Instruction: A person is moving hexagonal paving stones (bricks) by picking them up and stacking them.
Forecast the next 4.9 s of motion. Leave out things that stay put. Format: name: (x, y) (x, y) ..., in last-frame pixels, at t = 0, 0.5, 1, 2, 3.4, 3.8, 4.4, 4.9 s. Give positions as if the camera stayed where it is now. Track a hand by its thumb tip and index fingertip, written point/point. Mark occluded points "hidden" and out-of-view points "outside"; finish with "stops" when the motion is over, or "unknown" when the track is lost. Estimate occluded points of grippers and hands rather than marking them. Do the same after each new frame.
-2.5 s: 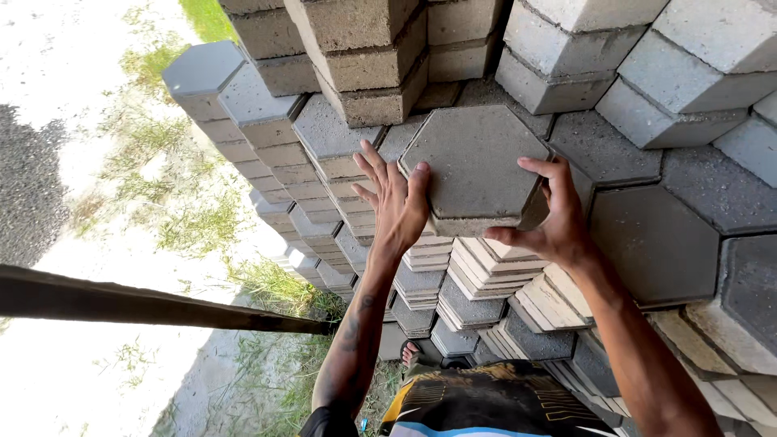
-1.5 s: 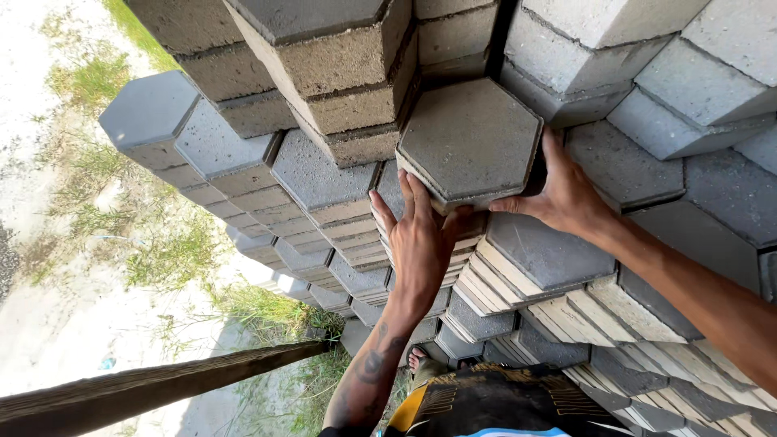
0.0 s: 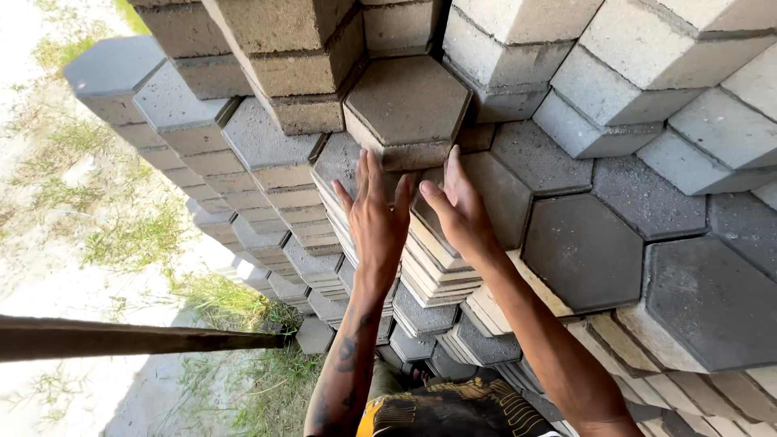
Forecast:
left hand: (411, 179)/(373, 153) outside outside outside unknown
right hand: (424, 183)/(455, 147) (467, 426)/(430, 401) outside outside unknown

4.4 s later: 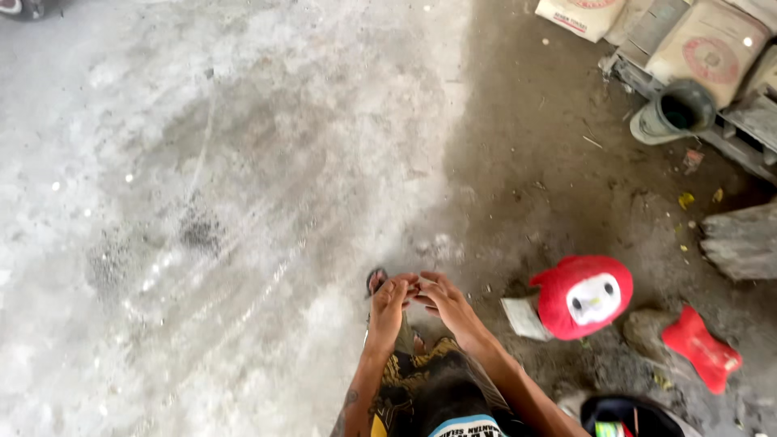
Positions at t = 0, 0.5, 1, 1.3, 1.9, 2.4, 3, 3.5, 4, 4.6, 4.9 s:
left hand: (406, 279)/(413, 271) (389, 16)/(400, 19) outside outside outside outside outside outside outside outside outside
right hand: (420, 283)/(421, 274) outside/(396, 12) outside outside outside outside outside outside outside outside outside

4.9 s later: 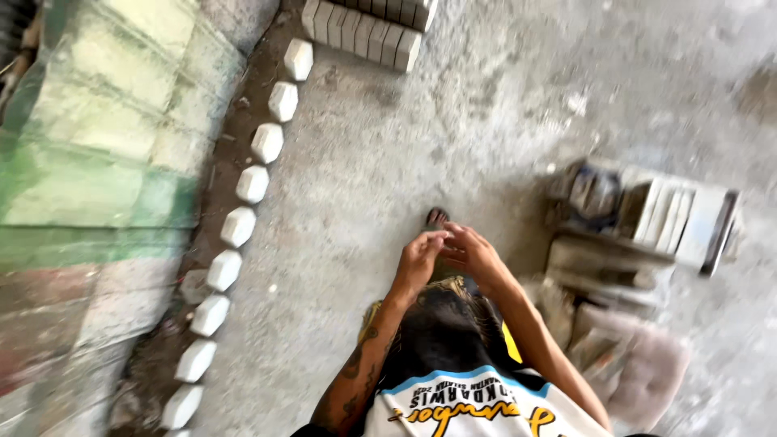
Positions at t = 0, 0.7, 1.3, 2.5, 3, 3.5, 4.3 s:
hexagonal concrete paving stone: (409, 52) (409, 52) (409, 52) (419, 58) outside (443, 99) (498, 393)
left hand: (441, 238)/(449, 233) outside outside/(396, 2) (404, 68)/(402, 79) (404, 4)/(408, 18) (476, 122)/(463, 131) (565, 415)/(543, 395)
right hand: (455, 226)/(447, 222) outside/(416, 3) outside (410, 23)/(416, 29) outside (414, 62)/(404, 82) outside/(461, 433)

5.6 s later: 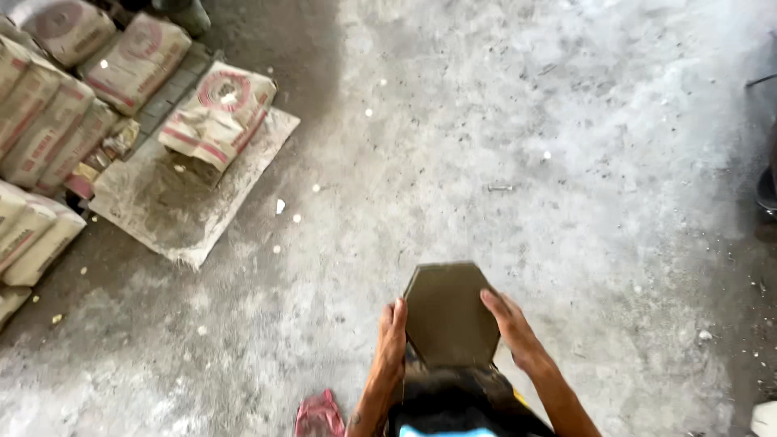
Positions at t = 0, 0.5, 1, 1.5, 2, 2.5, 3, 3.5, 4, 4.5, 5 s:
hexagonal concrete paving stone: (450, 314) (439, 116) outside outside outside outside outside outside outside outside outside
left hand: (398, 301)/(405, 317) (391, 122)/(401, 134) outside outside outside outside outside outside outside outside outside
right hand: (485, 295)/(482, 289) (466, 76)/(471, 100) outside outside outside outside outside outside outside outside outside

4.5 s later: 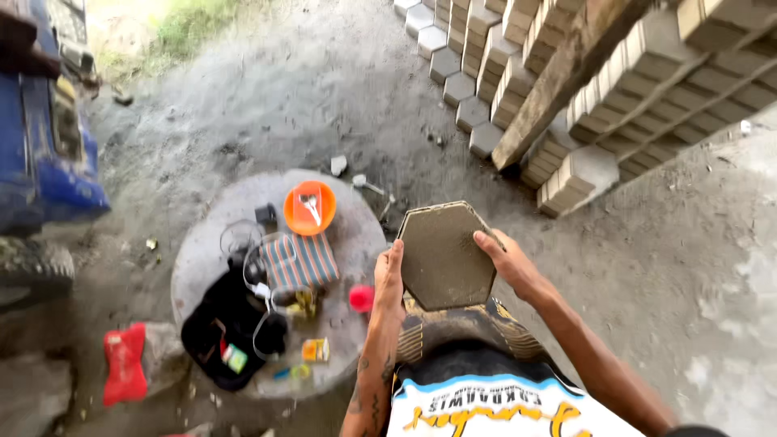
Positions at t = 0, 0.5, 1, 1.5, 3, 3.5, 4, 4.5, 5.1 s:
hexagonal concrete paving stone: (447, 256) (406, 60) outside outside outside outside outside outside outside
left hand: (396, 242)/(403, 256) (367, 43)/(372, 66) outside outside outside outside outside outside outside
right hand: (465, 231)/(462, 241) (428, 15)/(429, 35) outside outside outside outside outside outside outside

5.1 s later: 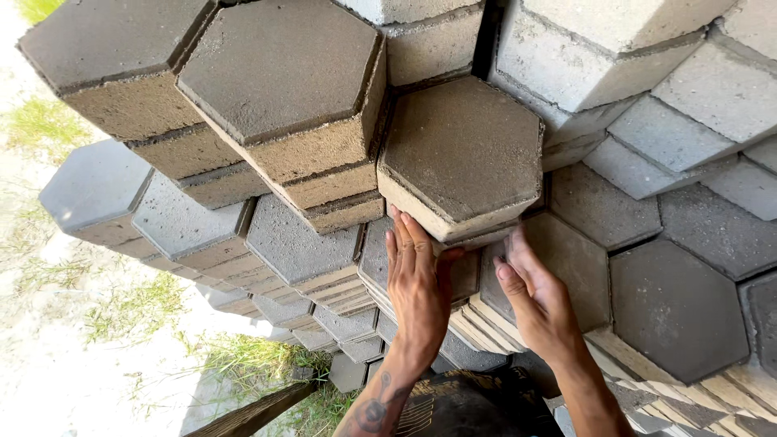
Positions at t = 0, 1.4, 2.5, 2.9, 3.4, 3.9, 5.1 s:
left hand: (457, 250)/(408, 214) outside outside outside outside outside unknown
right hand: (504, 273)/(516, 231) outside outside outside outside outside unknown

